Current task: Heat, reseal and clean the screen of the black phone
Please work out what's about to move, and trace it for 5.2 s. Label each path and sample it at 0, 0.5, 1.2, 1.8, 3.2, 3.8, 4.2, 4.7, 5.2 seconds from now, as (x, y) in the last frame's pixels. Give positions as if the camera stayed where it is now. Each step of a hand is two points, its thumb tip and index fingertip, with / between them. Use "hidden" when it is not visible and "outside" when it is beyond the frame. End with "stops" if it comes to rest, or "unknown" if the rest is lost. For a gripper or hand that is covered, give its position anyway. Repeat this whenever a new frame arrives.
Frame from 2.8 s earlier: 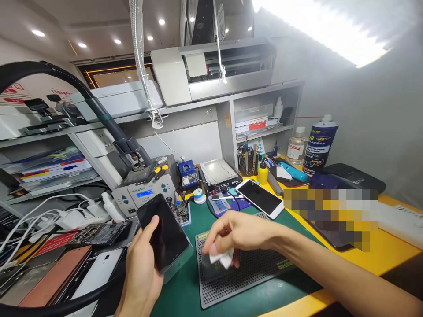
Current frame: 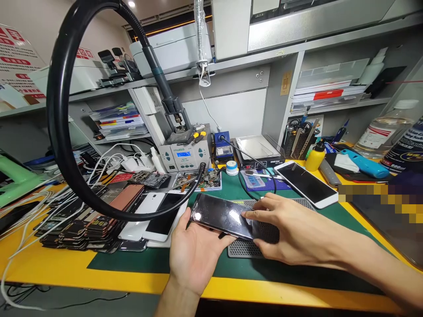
black phone: (225, 217) (221, 217) (221, 217) (219, 217) (220, 218) (240, 228) (248, 234) (244, 236) (244, 236)
white cleaning cloth: hidden hidden (273, 206) (273, 206) (273, 206) (271, 205) (295, 217) (268, 238) (269, 239)
clear plastic screen film: (226, 217) (260, 187) (307, 162) (293, 160) (271, 160) hidden hidden hidden hidden
left hand: (195, 205)/(211, 193) (193, 206)/(210, 193) (191, 208)/(207, 191) (189, 207)/(206, 192) (191, 210)/(207, 192) (215, 218)/(222, 205) (218, 218)/(236, 244) (219, 233)/(204, 252) (216, 252)/(221, 211)
right hand: (260, 239)/(244, 220) (281, 197)/(259, 193) (323, 154)/(297, 158) (302, 154)/(283, 157) (279, 151)/(269, 157) (281, 208)/(282, 202) (298, 213)/(305, 222) (278, 257)/(268, 247) (277, 285)/(261, 239)

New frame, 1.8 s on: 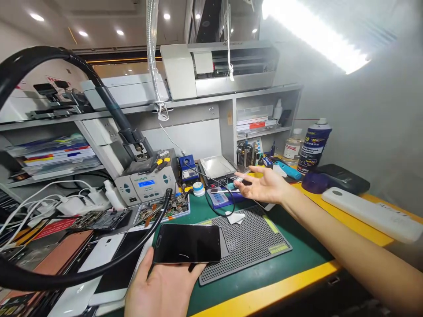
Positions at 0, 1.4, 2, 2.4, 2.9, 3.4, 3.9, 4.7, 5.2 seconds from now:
black phone: (188, 244) (189, 244) (210, 249) (217, 252) (213, 256) stops
white cleaning cloth: (235, 217) (235, 217) (234, 217) (252, 223) (234, 250) (236, 251) (210, 254) (221, 260) (213, 270)
clear plastic screen film: (243, 174) (229, 177) hidden hidden hidden hidden hidden hidden hidden
left hand: (153, 241)/(172, 220) (156, 245)/(173, 220) (182, 246)/(190, 229) (185, 244)/(205, 267) (187, 261)/(174, 291) (187, 285)/(190, 236) (189, 282)/(187, 233) (192, 284)/(189, 235) (192, 283)/(189, 233)
right hand: (248, 169)/(236, 173) (232, 168)/(227, 174) (240, 218)/(240, 213) (251, 219)/(257, 225) (241, 266)/(233, 259) (245, 295)/(226, 253) (213, 303)/(201, 257) (230, 298)/(215, 262) (212, 311)/(203, 275)

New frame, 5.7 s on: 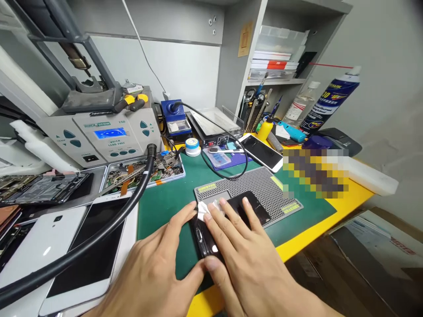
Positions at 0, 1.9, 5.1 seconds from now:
white cleaning cloth: (208, 210) (220, 211) (245, 224)
right hand: (212, 260)/(202, 220) (228, 237)/(220, 212) (259, 247)/(247, 222)

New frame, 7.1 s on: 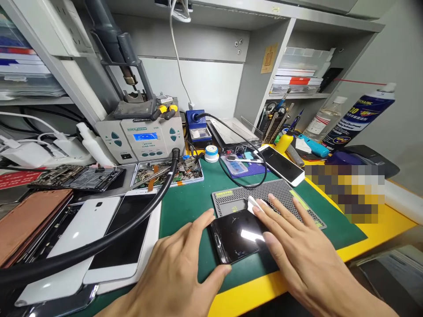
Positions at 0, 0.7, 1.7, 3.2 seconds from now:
white cleaning cloth: (254, 205) (216, 219) (270, 231) (239, 247)
left hand: (217, 260)/(214, 212) (213, 259)/(213, 210) (221, 261)/(223, 238) (217, 260)/(213, 213)
right hand: (263, 238)/(249, 208) (229, 254)/(211, 224) (290, 277)/(268, 237) (258, 292)/(240, 257)

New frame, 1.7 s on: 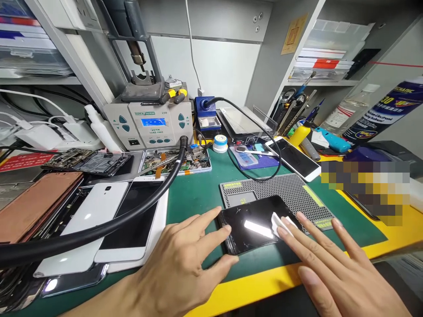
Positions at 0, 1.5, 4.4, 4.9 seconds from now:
white cleaning cloth: (281, 225) (248, 240) (279, 195) (272, 190)
left hand: (229, 251)/(232, 229) (225, 250)/(222, 203) unknown
right hand: (301, 273)/(280, 232) (267, 285)/(250, 249) (298, 227)/(279, 201) (281, 215)/(265, 191)

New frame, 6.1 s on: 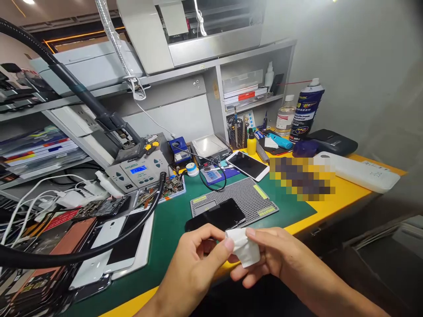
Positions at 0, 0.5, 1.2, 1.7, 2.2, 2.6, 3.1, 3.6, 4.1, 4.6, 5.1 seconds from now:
white cleaning cloth: (243, 247) (237, 243) (242, 261) (248, 204) (232, 212) (235, 215) (233, 210) (233, 212) (229, 218) (201, 236) (204, 230)
left hand: (235, 242)/(233, 250) (230, 229)/(230, 246) (226, 265)/(242, 270) (196, 251)/(199, 220) (190, 245)/(192, 212) (190, 243)/(190, 212) (190, 244)/(189, 212) (190, 245)/(189, 214) stops
right hand: (244, 228)/(225, 247) (265, 258)/(239, 246) (255, 250)/(237, 243) (257, 216)/(247, 208) (252, 229)/(230, 216) (254, 229)/(230, 218) (250, 221)/(232, 215) (249, 228)/(231, 217) (243, 235)/(227, 221) (216, 254)/(203, 237) (221, 246)/(204, 232)

